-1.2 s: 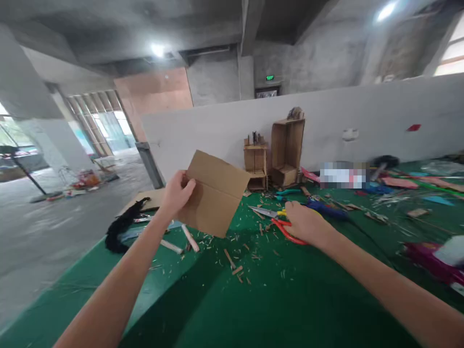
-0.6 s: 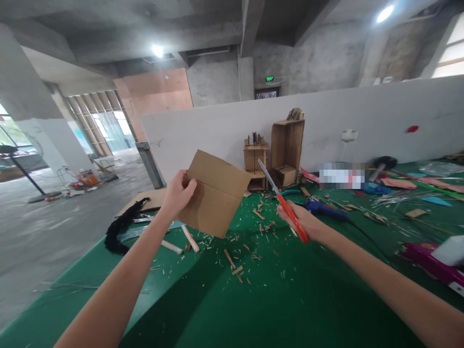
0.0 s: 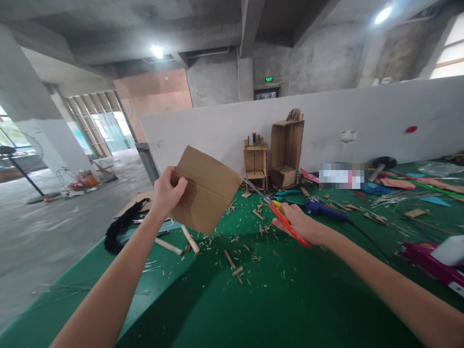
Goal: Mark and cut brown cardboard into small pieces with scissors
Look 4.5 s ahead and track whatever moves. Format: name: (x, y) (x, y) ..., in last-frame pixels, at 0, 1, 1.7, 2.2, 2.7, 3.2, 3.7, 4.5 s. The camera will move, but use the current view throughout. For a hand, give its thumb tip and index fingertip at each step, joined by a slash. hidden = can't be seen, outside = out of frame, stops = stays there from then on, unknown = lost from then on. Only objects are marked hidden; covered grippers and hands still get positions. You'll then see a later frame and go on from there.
brown cardboard sheet: (203, 189) (211, 188) (213, 193) (210, 199) (207, 200) (211, 201) (212, 204) (217, 209)
left hand: (183, 178)/(182, 173) (189, 180)/(188, 173) (190, 180)/(191, 171) (187, 181)/(189, 173) (185, 182)/(187, 175) (189, 182)/(191, 177) (191, 184)/(192, 179) (196, 186)/(198, 182)
right hand: (273, 221)/(281, 220) (274, 220)/(280, 216) (272, 222)/(277, 221) (269, 223)/(279, 224) (268, 225)/(279, 229) (269, 223)/(278, 227) (268, 225)/(280, 228) (268, 224)/(275, 230)

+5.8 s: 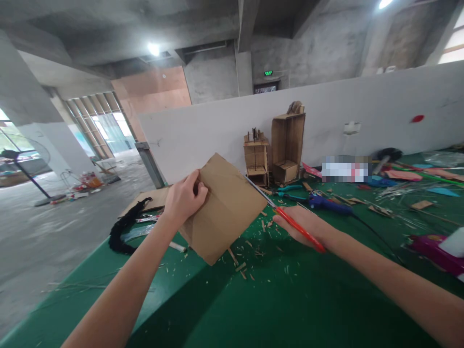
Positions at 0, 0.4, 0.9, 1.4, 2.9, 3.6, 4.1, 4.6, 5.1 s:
brown cardboard sheet: (220, 208) (220, 212) (224, 213) (223, 213) (219, 205) (212, 177) (218, 192) (208, 178) (196, 164)
scissors with red and yellow handles: (280, 211) (278, 211) (278, 209) (276, 210) (284, 198) (274, 211) (278, 194) (276, 198) (269, 209)
left hand: (201, 184)/(202, 177) (203, 186)/(204, 185) (209, 186)/(208, 177) (208, 187)/(207, 183) (203, 181)/(202, 174) (192, 176)/(193, 175) (203, 181)/(202, 177) (187, 180)/(188, 174) (176, 173)/(173, 169)
right hand: (272, 215)/(284, 227) (271, 217)/(286, 225) (270, 215)/(278, 226) (269, 216)/(277, 227) (275, 202)/(283, 217) (278, 216)/(288, 215) (278, 206)/(285, 207) (273, 218)/(276, 217) (272, 226)/(277, 222)

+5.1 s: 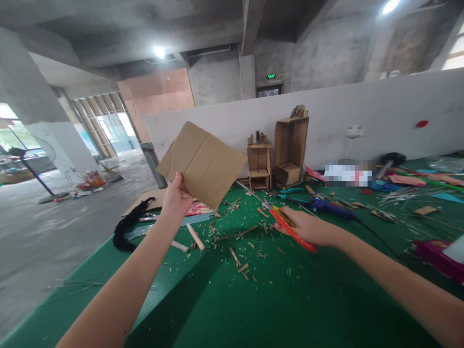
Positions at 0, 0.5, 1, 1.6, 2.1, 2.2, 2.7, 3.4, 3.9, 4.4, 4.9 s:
brown cardboard sheet: (202, 164) (219, 171) (218, 169) (222, 170) (224, 171) (225, 172) (227, 173) (230, 172) (233, 173) (237, 175) (237, 175)
left hand: (181, 173)/(179, 169) (196, 177)/(192, 171) (196, 176)/(191, 172) (214, 185)/(208, 181) (218, 187)/(212, 182) (218, 188)/(212, 183) (219, 189)/(215, 184) (221, 190)/(217, 183) (224, 190)/(218, 183) (228, 192)/(221, 184) (228, 191)/(223, 183)

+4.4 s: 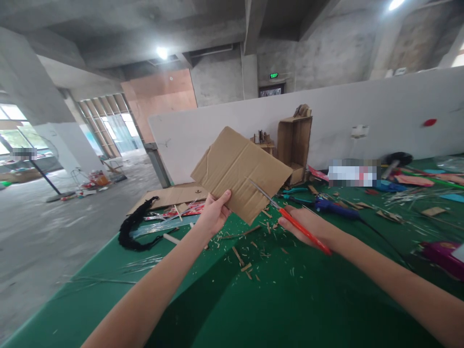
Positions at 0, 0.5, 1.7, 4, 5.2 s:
brown cardboard sheet: (241, 175) (241, 175) (243, 170) (209, 159) (188, 155)
scissors with red and yellow handles: (284, 212) (283, 212) (289, 211) (275, 218) (273, 217)
left hand: (232, 192)/(226, 184) (233, 191)/(227, 183) (236, 189)/(231, 181) (195, 171)/(190, 163) (196, 168)/(184, 161)
right hand: (278, 218)/(287, 225) (277, 219)/(287, 224) (277, 216)/(291, 223) (279, 213)/(279, 201) (286, 238)/(279, 226)

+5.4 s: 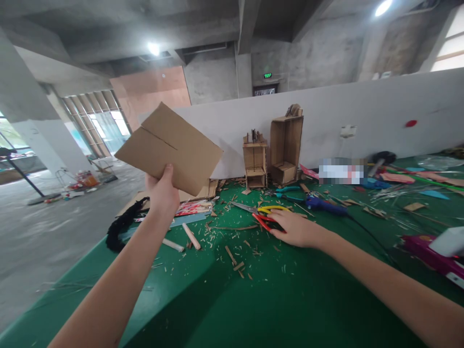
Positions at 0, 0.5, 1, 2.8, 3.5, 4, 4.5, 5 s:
brown cardboard sheet: (170, 150) (194, 156) (230, 181) (265, 186) (265, 186) (265, 186) (263, 187) (237, 202)
scissors with red and yellow handles: (257, 213) (242, 214) stops
left hand: (174, 164)/(161, 159) (184, 167)/(176, 161) (217, 184)/(213, 177) (165, 211)/(175, 205) (158, 207)/(162, 204) (174, 212)/(179, 211) (163, 201)/(164, 201) (214, 191)/(214, 175)
right hand: (271, 230)/(264, 220) (260, 230)/(265, 233) (267, 222)/(267, 216) (281, 207)/(278, 206) (280, 209)/(277, 209) (280, 209)/(276, 209) (279, 210)/(278, 212) (263, 233)/(260, 232)

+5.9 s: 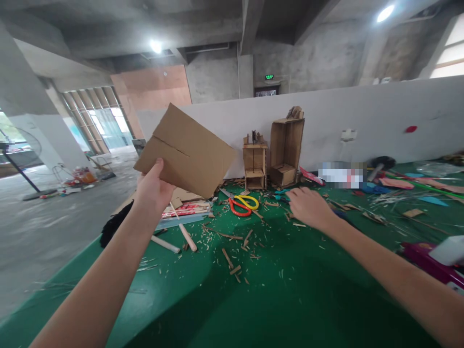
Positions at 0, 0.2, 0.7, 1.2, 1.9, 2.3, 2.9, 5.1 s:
brown cardboard sheet: (186, 153) (188, 152) (194, 158) (207, 164) (236, 195) (234, 196) (234, 196) (237, 199)
slim silver utility knife: hidden hidden hidden hidden (285, 196) (286, 157) (257, 197) (251, 187)
left hand: (164, 159)/(157, 154) (166, 159)/(159, 154) (172, 162)/(167, 157) (180, 166)/(176, 163) (216, 182)/(214, 176) (214, 182)/(214, 177) (219, 187)/(216, 174) (232, 194)/(229, 189)
right hand: (287, 205)/(283, 201) (297, 204)/(299, 204) (288, 199)/(288, 198) (286, 180)/(288, 182) (289, 197)/(288, 198) (289, 163)/(282, 164) (261, 207)/(257, 206) (259, 195)/(259, 201)

